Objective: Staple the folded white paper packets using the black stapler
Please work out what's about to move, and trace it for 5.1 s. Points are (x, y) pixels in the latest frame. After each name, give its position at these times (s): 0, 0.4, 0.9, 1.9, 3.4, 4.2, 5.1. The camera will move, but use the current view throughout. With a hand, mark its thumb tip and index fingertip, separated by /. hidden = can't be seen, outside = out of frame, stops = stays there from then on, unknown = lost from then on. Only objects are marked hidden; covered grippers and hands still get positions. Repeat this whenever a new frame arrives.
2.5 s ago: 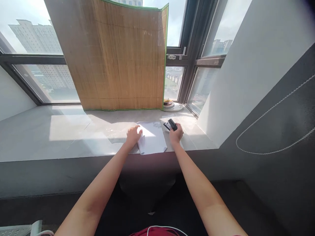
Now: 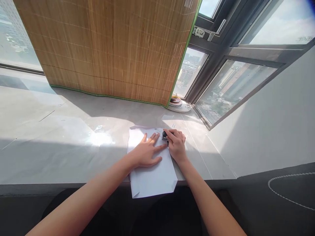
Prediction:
black stapler with orange button: (165, 136) (166, 137) (165, 136) (174, 132) (164, 143) (177, 143) (143, 140)
folded white paper packet: (152, 163) (152, 164) (153, 163) (149, 161) (158, 155) (171, 154) (135, 152)
left hand: (161, 158)/(168, 145) (162, 158)/(168, 146) (161, 158)/(168, 145) (161, 153)/(162, 138) (98, 134)/(96, 131) (99, 134)/(97, 131) (71, 139)/(66, 131)
right hand: (169, 136)/(162, 130) (169, 136)/(162, 130) (168, 137)/(161, 131) (175, 134)/(176, 132) (165, 150)/(164, 142) (194, 146)/(192, 150) (141, 131)/(138, 126)

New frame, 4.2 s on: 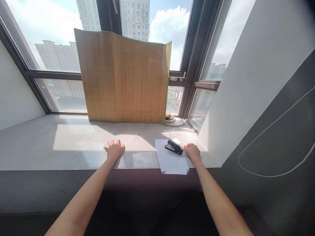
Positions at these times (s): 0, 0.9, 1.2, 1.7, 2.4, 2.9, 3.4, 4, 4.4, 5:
black stapler with orange button: (174, 147) (149, 147) (133, 146) (133, 145) (133, 145) (135, 146) (152, 144) stops
folded white paper packet: (171, 156) (144, 156) (127, 156) (127, 155) (127, 155) (131, 156) (150, 154) (150, 152) (151, 154) (148, 155)
left hand: (121, 143)/(119, 143) (106, 147)/(102, 144) (106, 147)/(103, 144) (106, 148)/(103, 145) (106, 147)/(103, 145) (106, 147)/(103, 145) (113, 145)/(115, 143) (145, 151)/(145, 146) (145, 151)/(145, 147) (143, 150)/(143, 145)
right hand: (187, 147)/(186, 151) (147, 140)/(145, 137) (130, 139)/(128, 136) (159, 142)/(159, 144) (143, 140)/(143, 143) (135, 149)/(134, 142) (152, 148)/(152, 141) (153, 145)/(152, 141) (164, 140)/(162, 146) (158, 141)/(158, 144)

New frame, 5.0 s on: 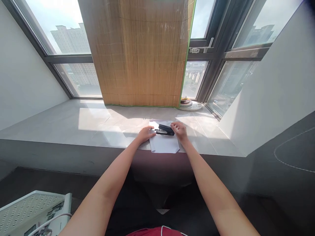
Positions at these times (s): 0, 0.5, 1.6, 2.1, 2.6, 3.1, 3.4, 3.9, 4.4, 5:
small strip of silver staples: (143, 120) (143, 120) (143, 120) (143, 120) (143, 120) (143, 120) (143, 120) (143, 120) (144, 123) (145, 127)
small strip of silver staples: hidden hidden (140, 128) (153, 125) (166, 124) (176, 121) (180, 120) stops
left hand: (155, 134)/(155, 129) (153, 130)/(153, 126) (135, 124)/(140, 118) (149, 116)/(158, 116) (149, 122)/(150, 119) (135, 133)/(132, 130) (135, 133)/(132, 130) (135, 131)/(135, 126) (145, 124)/(147, 121) (143, 129)/(146, 128)
right hand: (171, 125)/(172, 128) (168, 129)/(169, 126) (162, 130)/(166, 130) (155, 128)/(154, 127) (167, 128)/(168, 128) (185, 118)/(183, 118) (185, 122)/(185, 123) (185, 130)/(185, 131) stops

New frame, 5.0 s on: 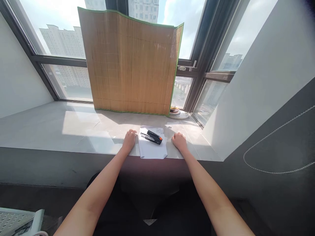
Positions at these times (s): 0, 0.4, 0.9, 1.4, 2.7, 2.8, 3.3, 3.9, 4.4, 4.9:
black stapler with orange button: (154, 138) (153, 136) (154, 136) (153, 137) (154, 137) (154, 137) (154, 137) (154, 136) (161, 131) (173, 134)
left hand: (134, 135)/(137, 134) (134, 136)/(136, 136) (138, 133)/(139, 134) (139, 134)/(141, 135) (144, 136)/(145, 136) (144, 136)/(145, 136) (141, 137)/(142, 133) (143, 140)/(147, 133) (143, 136)/(143, 133) (144, 138)/(144, 136)
right hand: (174, 136)/(174, 139) (153, 140)/(155, 134) (154, 141)/(155, 137) (155, 141)/(155, 137) (154, 141)/(155, 137) (155, 141)/(155, 137) (155, 140)/(155, 137) (154, 140)/(154, 136) (164, 135)/(163, 129) (176, 136)/(174, 131)

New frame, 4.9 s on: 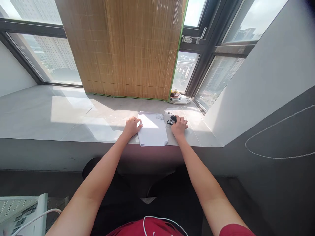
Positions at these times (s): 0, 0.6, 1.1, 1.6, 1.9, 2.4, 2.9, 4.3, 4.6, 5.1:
folded white paper packet: (152, 130) (153, 130) (152, 131) (155, 136) (155, 134) (155, 137) (155, 137) (154, 135) (154, 136) (154, 132)
left hand: (141, 125)/(141, 123) (143, 124)/(142, 122) (160, 136)/(165, 129) (162, 138)/(164, 127) (161, 134)/(165, 125) (161, 135)/(165, 125) (162, 136)/(164, 124) (162, 135)/(164, 124) (162, 135)/(164, 124) (162, 132)/(163, 123)
right hand: (175, 123)/(173, 117) (169, 123)/(166, 117) (170, 121)/(165, 116) (169, 121)/(164, 114) (169, 121)/(163, 115) (169, 120)/(164, 113) (168, 120)/(162, 114) (169, 122)/(164, 113) (171, 120)/(171, 114) (174, 118)/(176, 119)

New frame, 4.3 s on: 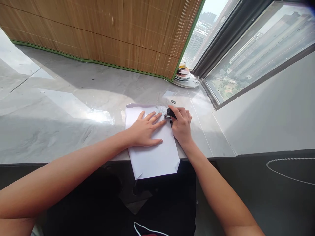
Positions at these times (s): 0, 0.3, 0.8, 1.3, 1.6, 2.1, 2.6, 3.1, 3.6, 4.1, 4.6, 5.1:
black stapler with orange button: (171, 114) (177, 113) (181, 111) (150, 117) (153, 120) (153, 120) (163, 121) (180, 124) (180, 124) (180, 124) (180, 124) (118, 112)
folded white paper packet: (152, 142) (151, 142) (151, 137) (151, 134) (151, 134) (151, 134) (161, 134) (177, 133) (177, 133) (177, 133) (174, 134) (118, 124)
left hand: (162, 141)/(167, 121) (162, 141)/(166, 122) (163, 135)/(165, 119) (114, 78)/(113, 95) (116, 79)/(113, 95) (118, 81)/(112, 95) (119, 82)/(115, 96) (126, 85)/(123, 97) (128, 83)/(138, 98) (131, 81)/(130, 99) (84, 66)/(88, 90) (7, 80)/(17, 95)
right hand: (174, 118)/(168, 105) (177, 116)/(178, 106) (182, 112)/(184, 113) (149, 121)/(155, 123) (171, 114)/(174, 122) (178, 115)/(179, 124) (164, 128)/(163, 122) (196, 117)/(199, 127) (195, 120)/(195, 127) (198, 115)/(199, 122) (167, 108)/(165, 101) (117, 96)/(118, 88)

